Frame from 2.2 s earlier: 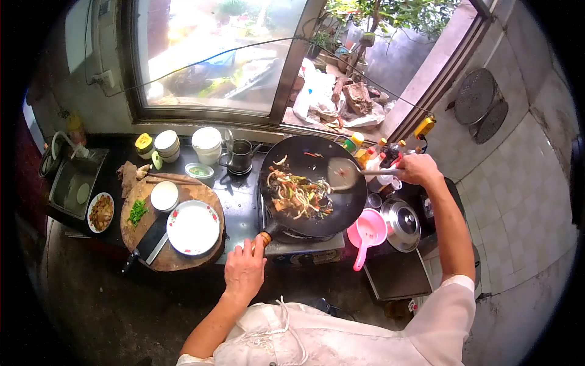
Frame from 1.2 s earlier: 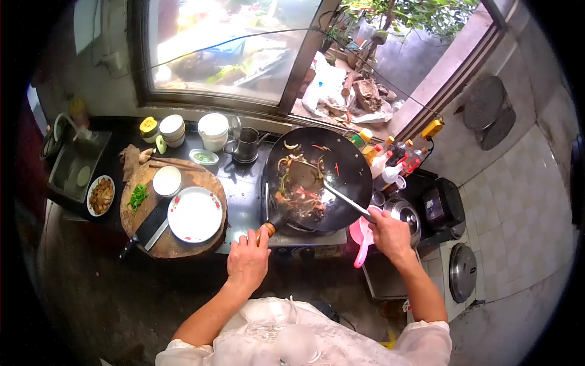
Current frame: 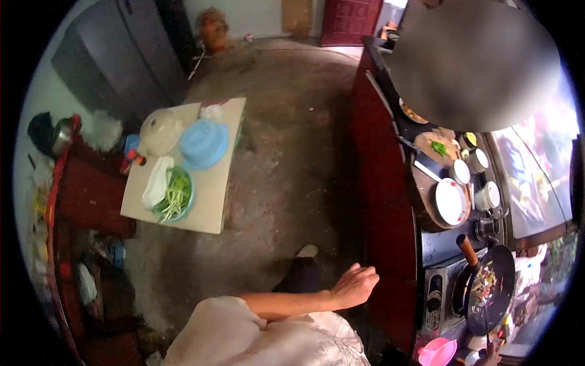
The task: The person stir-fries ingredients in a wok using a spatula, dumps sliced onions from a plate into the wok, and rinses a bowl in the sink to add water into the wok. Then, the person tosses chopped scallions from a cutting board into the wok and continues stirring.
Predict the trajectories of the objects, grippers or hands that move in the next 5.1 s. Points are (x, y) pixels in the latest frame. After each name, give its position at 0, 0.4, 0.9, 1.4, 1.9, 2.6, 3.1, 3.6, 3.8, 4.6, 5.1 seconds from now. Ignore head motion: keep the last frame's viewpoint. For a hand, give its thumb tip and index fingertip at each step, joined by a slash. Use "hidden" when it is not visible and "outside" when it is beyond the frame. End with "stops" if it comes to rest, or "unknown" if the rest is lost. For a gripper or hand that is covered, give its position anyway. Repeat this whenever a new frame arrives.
metal spatula: (485, 320) (493, 302) (489, 308) (495, 298) (494, 298) (484, 298) stops
small white bowl: (460, 172) (460, 172) (460, 172) (460, 172) (460, 172) (460, 172) (458, 182) (454, 121) (426, 80) (412, 52) (413, 52)
left hand: (373, 283)/(370, 285) (321, 257)/(311, 258) (302, 239)/(305, 233) (334, 217)/(331, 213) (366, 217)/(359, 216) (418, 158)/(411, 163) (452, 176)/(450, 178) (445, 119)/(448, 123) (420, 80)/(419, 82) (408, 56)/(405, 58) (410, 57)/(406, 59)
right hand: (488, 353)/(496, 340) (489, 337)/(496, 326) (483, 341)/(489, 332) (487, 337)/(493, 325) (487, 340)/(493, 329) (469, 321)/(483, 319) (507, 220)/(518, 219) (465, 103)/(466, 100) (446, 92)/(447, 92) (428, 65)/(426, 66) (424, 72)/(425, 69)

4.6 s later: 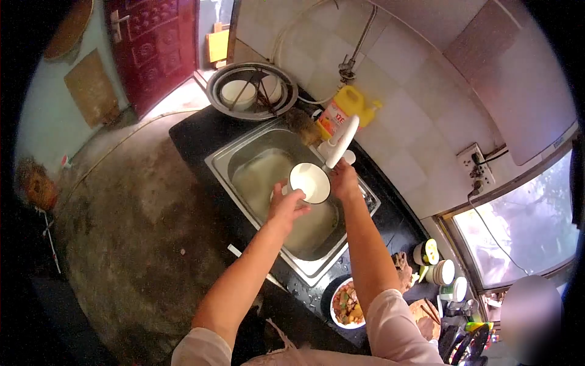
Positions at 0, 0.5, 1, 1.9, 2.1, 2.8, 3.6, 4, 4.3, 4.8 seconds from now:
black wok with wooden handle: (473, 342) (473, 342) (473, 342) (473, 342) (473, 342) (473, 342) (467, 353) stops
metal spatula: outside outside outside outside outside (471, 365) (485, 363) (483, 360) outside outside
small white bowl: (309, 183) (313, 186) (414, 290) (492, 338) (489, 329) (422, 313) stops
left hand: (302, 194)/(289, 182) (307, 197)/(293, 183) (415, 301)/(410, 275) (489, 345)/(499, 335) (494, 333)/(492, 325) (428, 325)/(425, 318) outside outside outside outside
right hand: (339, 157)/(330, 155) (336, 185)/(334, 166) (425, 320)/(435, 307) outside outside outside outside outside outside outside

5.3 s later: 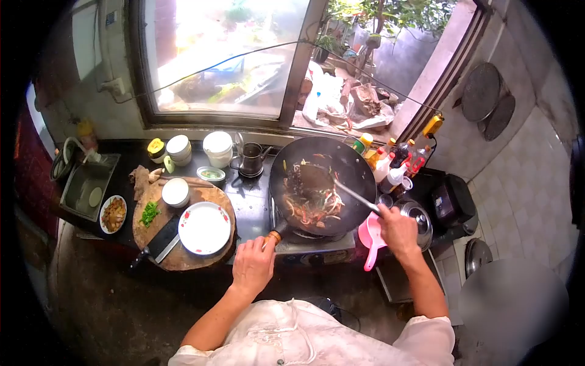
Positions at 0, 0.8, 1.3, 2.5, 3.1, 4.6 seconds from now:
metal spatula: (340, 187) (328, 189) (341, 202) (302, 170) (332, 163) (345, 174)
left hand: (273, 255)/(273, 241) (274, 257)/(273, 242) (277, 257)/(275, 241) (284, 161)/(283, 161) (299, 144)/(301, 142) (312, 156)/(317, 152)
right hand: (381, 219)/(382, 208) (376, 207)/(367, 196) (394, 229)/(385, 216) (331, 270)/(326, 261) (338, 271)/(334, 264) (339, 272)/(334, 267)

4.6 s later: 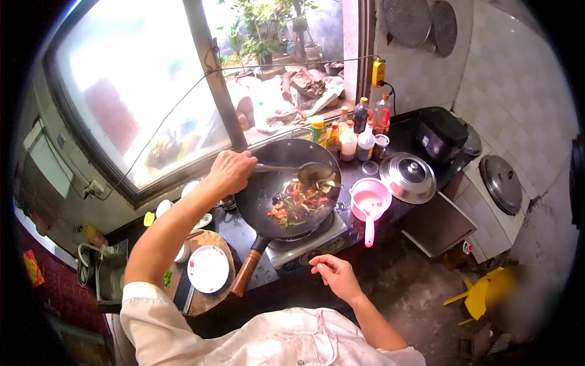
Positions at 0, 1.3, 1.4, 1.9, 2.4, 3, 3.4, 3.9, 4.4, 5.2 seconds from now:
metal spatula: (289, 170) (266, 197) (248, 201) (268, 186) (273, 206) (260, 197) (257, 187) (272, 199) (266, 199) (250, 204)
left hand: (244, 173)/(247, 167) (223, 217)/(226, 208) (207, 215)/(204, 212) (238, 202)/(230, 198) (242, 215)/(233, 219) (217, 230)/(217, 216) (228, 217)/(228, 204) (224, 216)/(242, 203) (226, 230)/(232, 213) (226, 212)/(217, 219)
right hand: (318, 265)/(311, 262) (318, 259)/(311, 256) (322, 257)/(315, 254) (312, 259)/(306, 256) (318, 258)/(311, 255) (308, 259)/(302, 257) (318, 262)/(311, 259) (321, 265)/(314, 263) (324, 266)/(317, 264) (344, 274)/(337, 272)

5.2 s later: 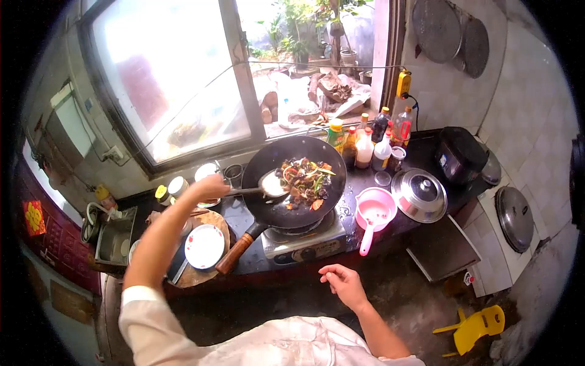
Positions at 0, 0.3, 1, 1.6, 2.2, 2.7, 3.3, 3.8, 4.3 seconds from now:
metal spatula: (252, 190) (268, 184) (268, 189) (266, 177) (267, 196) (264, 195) (241, 193) (258, 189) (284, 198)
left hand: (228, 193)/(219, 199) (234, 192)/(225, 189) (242, 218)/(236, 215) (235, 210)/(234, 201) (218, 212)/(233, 198) (226, 216)/(229, 204) (208, 194)/(200, 202) (224, 198)/(214, 194) (265, 216)/(260, 224)

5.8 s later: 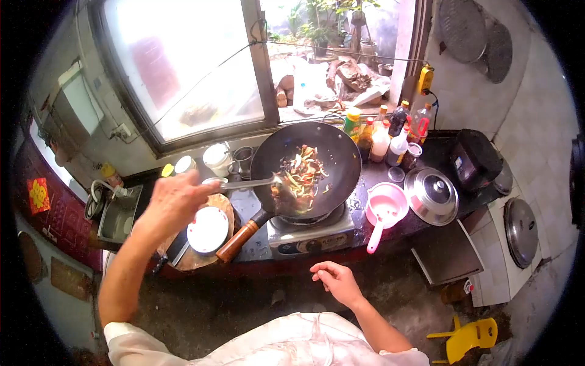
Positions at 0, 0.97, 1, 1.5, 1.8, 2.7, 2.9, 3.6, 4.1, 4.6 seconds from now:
metal spatula: (261, 183) (254, 174) (247, 175) (270, 167) (289, 186) (284, 192) (277, 172) (267, 190) (281, 199) (309, 198)
left hand: (205, 199)/(219, 185) (218, 182)/(214, 186) (213, 179)/(208, 185) (234, 172)/(223, 171) (258, 189)/(248, 196) (240, 216)/(244, 202) (242, 200)/(245, 186) (213, 203)/(229, 191) (275, 242)/(272, 216) (236, 242)/(232, 229)
right hand: (319, 273)/(313, 270) (333, 274)/(328, 271) (334, 274)/(329, 271) (343, 272)/(337, 268) (343, 270)/(338, 267) (327, 272)/(320, 269) unknown

